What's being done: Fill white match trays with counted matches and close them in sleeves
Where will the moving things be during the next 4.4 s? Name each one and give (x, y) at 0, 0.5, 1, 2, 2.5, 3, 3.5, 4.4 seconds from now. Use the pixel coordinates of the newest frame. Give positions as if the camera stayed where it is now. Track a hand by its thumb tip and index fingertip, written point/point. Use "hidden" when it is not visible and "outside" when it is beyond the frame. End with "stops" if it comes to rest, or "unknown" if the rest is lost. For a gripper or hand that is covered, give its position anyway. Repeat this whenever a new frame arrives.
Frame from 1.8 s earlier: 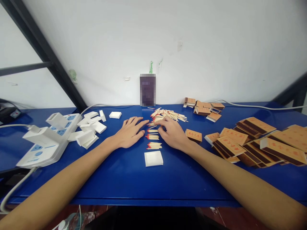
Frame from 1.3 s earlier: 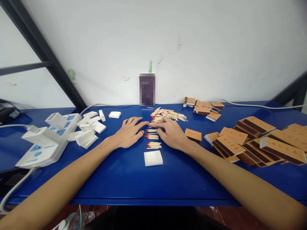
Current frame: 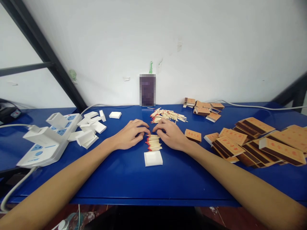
left hand: (143, 133)/(150, 135) (142, 131)/(150, 126) (143, 132)/(149, 125) (143, 132)/(149, 124) (143, 132)/(148, 126) (143, 132)/(146, 128) (143, 132)/(147, 127) (144, 132)/(148, 125)
right hand: (158, 128)/(152, 131) (160, 128)/(152, 122) (159, 129)/(149, 125) (159, 127)/(153, 126) (159, 127)/(154, 127) (162, 126)/(159, 129) (161, 128)/(155, 126) (159, 129)/(152, 127)

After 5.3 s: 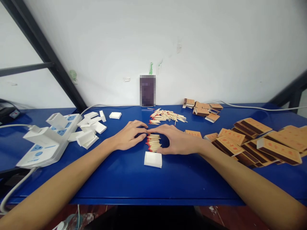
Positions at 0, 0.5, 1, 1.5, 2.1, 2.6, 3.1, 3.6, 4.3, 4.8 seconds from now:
white match tray: (153, 160) (153, 160) (153, 160) (154, 162) (155, 151) stops
bunch of red-tipped matches: (153, 142) (153, 137) stops
left hand: (147, 135)/(151, 136) (151, 143)/(151, 138) (151, 139)/(150, 137) (158, 173)/(160, 156) (147, 136)/(154, 137) (151, 142)/(154, 143) (152, 138)/(151, 139) (152, 137)/(153, 138) stops
right hand: (156, 151)/(146, 131) (154, 139)/(147, 134) (152, 138)/(149, 136) (155, 135)/(150, 135) (156, 135)/(151, 135) (155, 136)/(150, 135) (155, 137)/(151, 136) (152, 138)/(150, 136) (153, 139)/(150, 136) (156, 136)/(155, 137)

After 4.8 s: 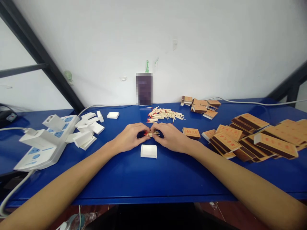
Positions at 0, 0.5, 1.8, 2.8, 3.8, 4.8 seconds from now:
bunch of red-tipped matches: (151, 134) (150, 134) (149, 148) (149, 148) (149, 149) (151, 151)
left hand: (150, 137)/(150, 135) (148, 135)/(149, 135) (146, 156)/(141, 147) (148, 155)/(146, 150) (148, 150)/(146, 149) (147, 151)/(147, 144)
right hand: (154, 135)/(152, 135) (152, 135)/(151, 136) (151, 151)/(148, 154) (158, 150)/(161, 154) (157, 152)/(158, 156) (152, 139)/(147, 134)

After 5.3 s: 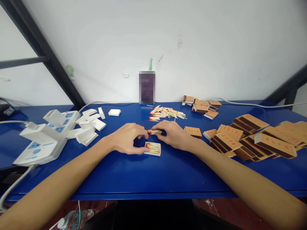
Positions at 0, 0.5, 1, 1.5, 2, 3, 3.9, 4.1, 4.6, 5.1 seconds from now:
left hand: (149, 152)/(147, 141) (149, 154)/(143, 144) (150, 153)/(144, 142) (150, 153)/(145, 142) (151, 155)/(143, 143) (156, 147)/(153, 140) (154, 144)/(153, 145) (152, 145)/(153, 145) (151, 140)/(153, 139) (149, 139)/(146, 141)
right hand: (156, 133)/(150, 132) (158, 131)/(151, 131) (158, 140)/(150, 142) (155, 143)/(148, 145) (155, 144)/(147, 147) (161, 138)/(156, 130) (158, 133)/(154, 133) (159, 133)/(154, 134) (159, 133)/(155, 134) (157, 140)/(151, 135)

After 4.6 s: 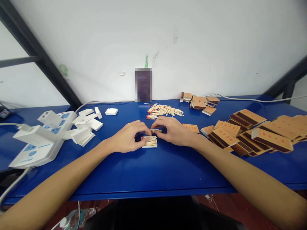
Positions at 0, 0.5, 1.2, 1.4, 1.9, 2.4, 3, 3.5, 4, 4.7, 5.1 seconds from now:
left hand: (148, 138)/(150, 138) (146, 137)/(144, 140) (148, 149)/(147, 142) (147, 150)/(145, 143) (144, 142)/(146, 142) (146, 135)/(147, 136) (143, 129)/(145, 131) (142, 138)/(142, 138) (143, 142)/(139, 139) (145, 147)/(146, 139) (145, 146)/(147, 138)
right hand: (156, 131)/(152, 132) (154, 138)/(148, 134) (157, 131)/(151, 131) (157, 132)/(152, 132) (158, 132)/(153, 132) (158, 133)/(153, 133) (153, 140)/(147, 140) (152, 138)/(148, 139) (149, 137)/(146, 139) (160, 137)/(162, 140) (157, 137)/(156, 138)

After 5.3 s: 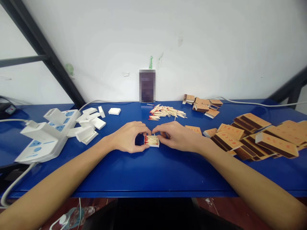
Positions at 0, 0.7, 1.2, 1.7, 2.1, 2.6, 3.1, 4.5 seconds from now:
white match tray: (152, 141) (153, 140) (151, 136) (151, 130) (151, 131) (152, 132) (152, 134) hidden
bunch of red-tipped matches: (152, 140) (153, 138) (151, 136) (151, 130) (151, 130) (152, 131) (152, 133) hidden
orange matchbox sleeve: (194, 129) (194, 129) (194, 129) (191, 131) (189, 133) (176, 131) (165, 132) (162, 135)
left hand: (148, 146)/(150, 138) (150, 143)/(150, 138) (150, 140)/(151, 132) (148, 135)/(151, 128) (148, 135)/(148, 134) (149, 135)/(153, 130) (149, 138)/(152, 131) (148, 132)/(148, 132)
right hand: (160, 137)/(154, 138) (159, 133)/(160, 137) (157, 136)/(157, 138) (185, 123)/(187, 125) (189, 135)/(188, 133) (179, 138)/(171, 130) (165, 137)/(159, 127) (158, 137)/(153, 133)

